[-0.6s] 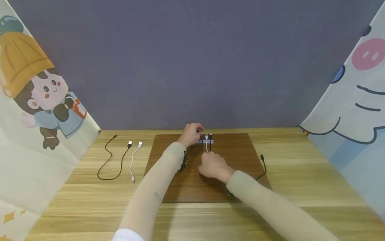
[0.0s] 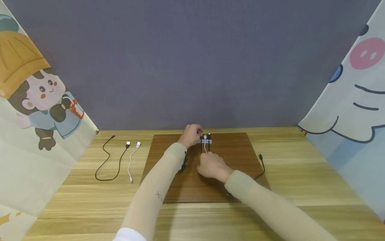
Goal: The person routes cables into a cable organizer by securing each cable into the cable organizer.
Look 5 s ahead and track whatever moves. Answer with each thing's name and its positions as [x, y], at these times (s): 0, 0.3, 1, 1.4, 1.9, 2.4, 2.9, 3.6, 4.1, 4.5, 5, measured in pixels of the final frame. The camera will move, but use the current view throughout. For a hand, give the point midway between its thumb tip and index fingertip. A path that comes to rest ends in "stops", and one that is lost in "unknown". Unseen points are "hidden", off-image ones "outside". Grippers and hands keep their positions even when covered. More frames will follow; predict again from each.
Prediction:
left hand: [203, 133] [204, 133] [203, 134] [199, 134] [189, 134] [178, 133] [162, 135] [144, 138] [141, 144] stops

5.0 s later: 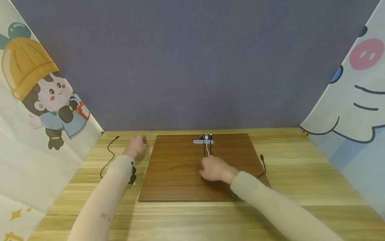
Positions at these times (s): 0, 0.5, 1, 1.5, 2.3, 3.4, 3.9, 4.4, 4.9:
short white USB cable: [134, 162] [138, 161] [146, 162] [154, 158] [173, 159] [190, 152] [195, 148] [197, 148] [200, 151]
left hand: [146, 146] [152, 144] [161, 140] [173, 139] [187, 133] [195, 128] [196, 124] [199, 125] [200, 130]
right hand: [204, 174] [204, 173] [202, 170] [197, 169] [189, 171] [194, 173] [198, 170] [201, 168] [203, 168]

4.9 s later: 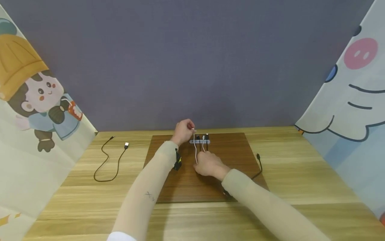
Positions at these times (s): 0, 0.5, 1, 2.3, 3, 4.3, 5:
long black USB cable: [102, 181] [102, 181] [102, 181] [102, 181] [102, 181] [102, 181] [92, 174]
left hand: [196, 129] [199, 133] [198, 134] [190, 133] [173, 132] [132, 134] [128, 145]

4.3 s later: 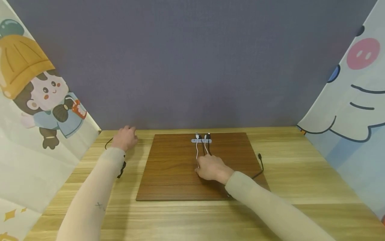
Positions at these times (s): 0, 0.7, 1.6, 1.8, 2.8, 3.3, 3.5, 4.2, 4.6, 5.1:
long black USB cable: [106, 145] [96, 172] [134, 160] [137, 160] [154, 173] [165, 174] [168, 174] [172, 172] [174, 170] [176, 172]
left hand: [135, 133] [131, 144] [148, 140] [151, 139] [175, 133] [187, 130] [190, 129] [196, 126] stops
right hand: [199, 172] [199, 172] [199, 171] [198, 169] [192, 168] [188, 167] [187, 166] [190, 165] [194, 164] [193, 167]

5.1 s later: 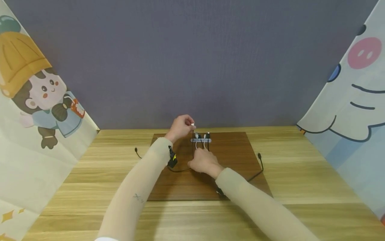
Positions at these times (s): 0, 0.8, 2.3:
long black USB cable: [177, 171] [179, 177] [181, 179]
left hand: [196, 126] [196, 130] [197, 134]

